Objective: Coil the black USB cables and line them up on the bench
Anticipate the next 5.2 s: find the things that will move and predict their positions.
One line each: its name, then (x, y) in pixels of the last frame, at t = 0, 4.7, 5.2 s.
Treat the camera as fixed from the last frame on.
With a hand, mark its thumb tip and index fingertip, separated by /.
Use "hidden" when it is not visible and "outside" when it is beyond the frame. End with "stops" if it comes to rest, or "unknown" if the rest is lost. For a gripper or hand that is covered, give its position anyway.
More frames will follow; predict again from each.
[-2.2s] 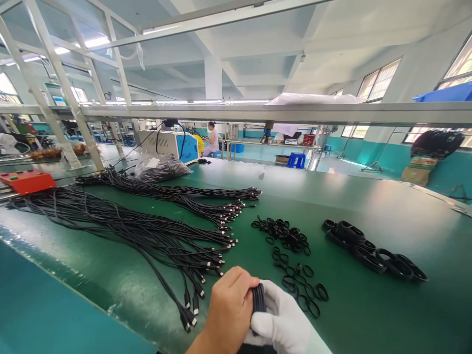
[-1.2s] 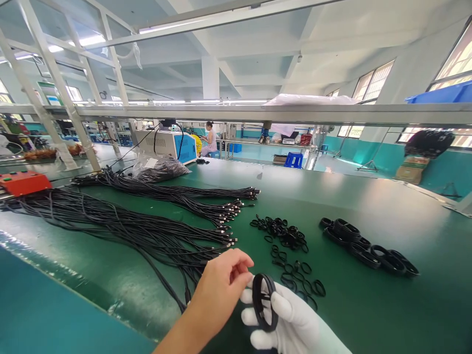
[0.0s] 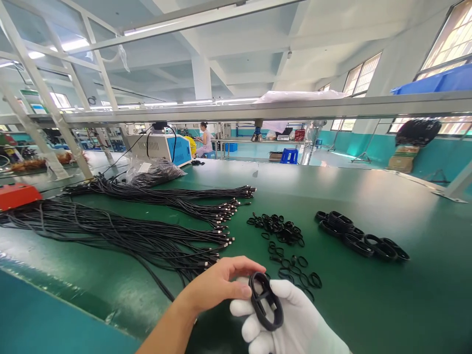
black USB cable: hidden (181, 251) (259, 283)
left hand: (250, 292)/(263, 270) (171, 253)/(177, 255) (227, 242)/(236, 248)

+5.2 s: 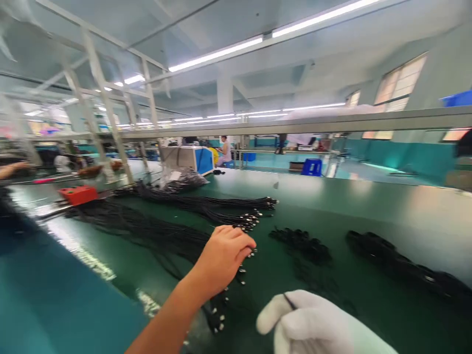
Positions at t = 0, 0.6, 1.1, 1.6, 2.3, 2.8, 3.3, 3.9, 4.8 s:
black USB cable: (288, 299) (289, 304) (314, 290) (285, 308) (305, 298) (288, 305) (299, 299) (294, 300) (290, 310)
left hand: (254, 252)/(262, 259) (288, 279)/(288, 294) unknown
right hand: (287, 329)/(265, 332) (280, 329)/(256, 343) (323, 246)/(319, 249) (293, 306)/(265, 305) (312, 264)/(310, 274) (303, 342)/(285, 320) (290, 283)/(287, 283) (301, 280)/(295, 282) (294, 286)/(274, 273)

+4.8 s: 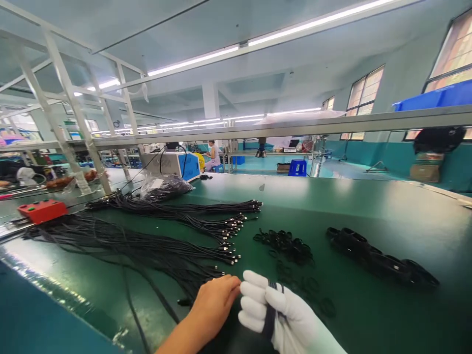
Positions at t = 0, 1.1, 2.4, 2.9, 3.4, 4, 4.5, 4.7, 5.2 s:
black USB cable: (271, 315) (270, 342) outside (285, 333) (269, 320) (269, 315) (265, 322) (263, 321) (268, 313)
left hand: (239, 288)/(245, 300) (254, 311)/(254, 316) (261, 335)/(280, 321) (272, 320)/(286, 321) (253, 306)/(274, 312) (257, 299)/(267, 276) (250, 304)/(267, 287) (246, 301)/(264, 286) (259, 344)/(264, 342)
right hand: (271, 290)/(254, 278) (261, 330)/(244, 340) (274, 351)/(256, 348) unknown

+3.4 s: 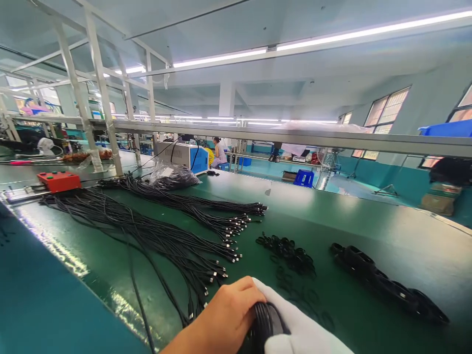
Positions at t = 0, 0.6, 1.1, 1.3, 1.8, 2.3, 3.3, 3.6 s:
black USB cable: (265, 323) (267, 317) (261, 323) (258, 323) (265, 315) (259, 337) (318, 285) (302, 286)
left hand: (251, 306)/(271, 316) (255, 299)/(266, 279) (246, 303)/(264, 290) (242, 300)/(261, 289) (251, 344)/(256, 343) (239, 308)/(251, 314) (271, 287)/(276, 284) (271, 282)/(265, 280)

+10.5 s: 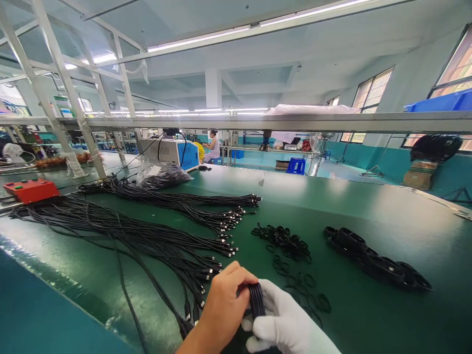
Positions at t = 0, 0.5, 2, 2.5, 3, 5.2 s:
black USB cable: (257, 305) (279, 277) hidden hidden hidden hidden
black USB cable: hidden hidden (205, 269) (189, 238) hidden (262, 315)
right hand: (254, 332)/(243, 289) (285, 269)/(270, 266) unknown

